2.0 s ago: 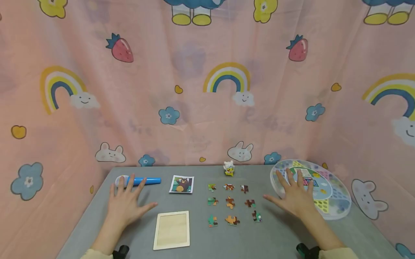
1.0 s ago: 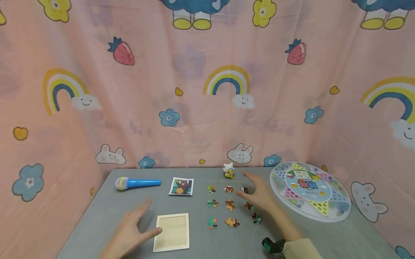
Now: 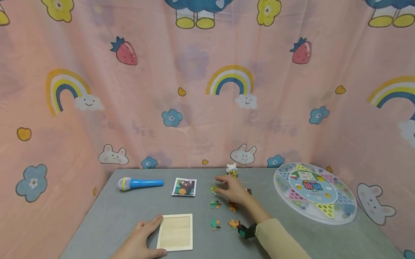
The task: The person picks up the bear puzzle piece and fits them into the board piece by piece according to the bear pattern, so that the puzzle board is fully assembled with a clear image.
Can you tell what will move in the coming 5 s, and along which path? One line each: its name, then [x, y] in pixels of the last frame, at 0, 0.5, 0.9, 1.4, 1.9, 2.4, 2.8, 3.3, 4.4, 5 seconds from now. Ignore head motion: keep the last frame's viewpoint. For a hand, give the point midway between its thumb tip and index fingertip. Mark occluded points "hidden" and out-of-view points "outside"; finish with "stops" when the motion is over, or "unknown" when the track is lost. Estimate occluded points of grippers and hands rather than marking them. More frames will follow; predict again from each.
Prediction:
light green corner puzzle piece: [214, 190] [214, 190] [214, 190] [214, 190] [213, 188] [214, 184] [213, 184] [205, 188] [177, 205] [170, 219]
right hand: [221, 183] [221, 188] [221, 190] [221, 189] [220, 186] [221, 184] [220, 184] [212, 188] [184, 205] [177, 217]

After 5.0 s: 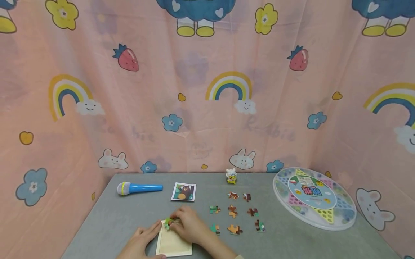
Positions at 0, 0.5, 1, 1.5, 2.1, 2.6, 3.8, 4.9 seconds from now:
right hand: [176, 222] [174, 226] [173, 227] [173, 227] [175, 224] [191, 214] [239, 191] [239, 195]

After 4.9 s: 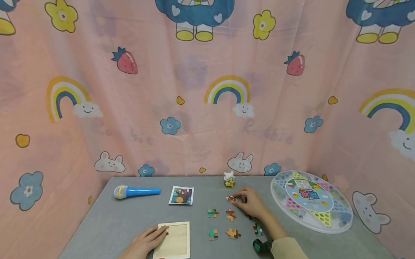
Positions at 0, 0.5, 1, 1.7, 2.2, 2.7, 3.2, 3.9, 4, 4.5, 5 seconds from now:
brown bear face puzzle piece: [231, 199] [231, 198] [232, 196] [226, 195] [213, 198] [200, 203] [183, 213] [173, 229] stops
right hand: [237, 199] [238, 198] [239, 195] [232, 195] [220, 198] [205, 203] [189, 213] [181, 229] stops

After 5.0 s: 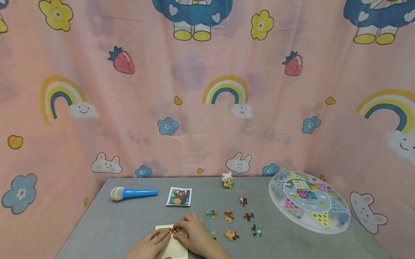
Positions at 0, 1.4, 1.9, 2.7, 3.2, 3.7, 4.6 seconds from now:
right hand: [179, 232] [178, 231] [179, 231] [199, 212] [237, 194] [251, 194] [250, 199]

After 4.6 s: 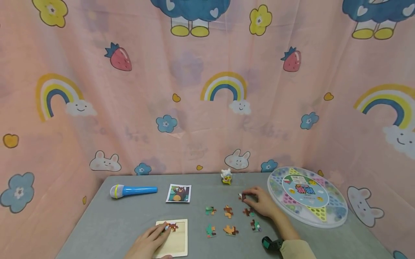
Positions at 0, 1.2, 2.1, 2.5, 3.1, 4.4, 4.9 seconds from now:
dark brown corner puzzle piece: [243, 196] [241, 192] [209, 205] [196, 210] [183, 220] [181, 227] [181, 227]
right hand: [249, 195] [247, 192] [215, 204] [201, 210] [189, 220] [187, 227] [186, 228]

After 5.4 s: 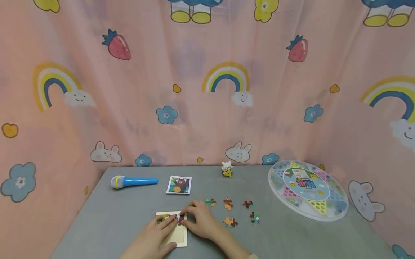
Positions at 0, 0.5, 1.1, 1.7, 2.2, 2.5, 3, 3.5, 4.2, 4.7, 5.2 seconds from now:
teal green edge puzzle piece: [211, 202] [211, 202] [211, 202] [211, 202] [211, 202] [211, 202] [210, 201] [209, 201] [210, 201] [211, 200] [200, 197]
left hand: [186, 230] [185, 228] [172, 228] [169, 230] stops
right hand: [187, 218] [187, 214] [187, 215] [200, 196] [223, 190] [220, 197] [219, 201] [216, 200] [216, 201] [217, 199] [207, 196]

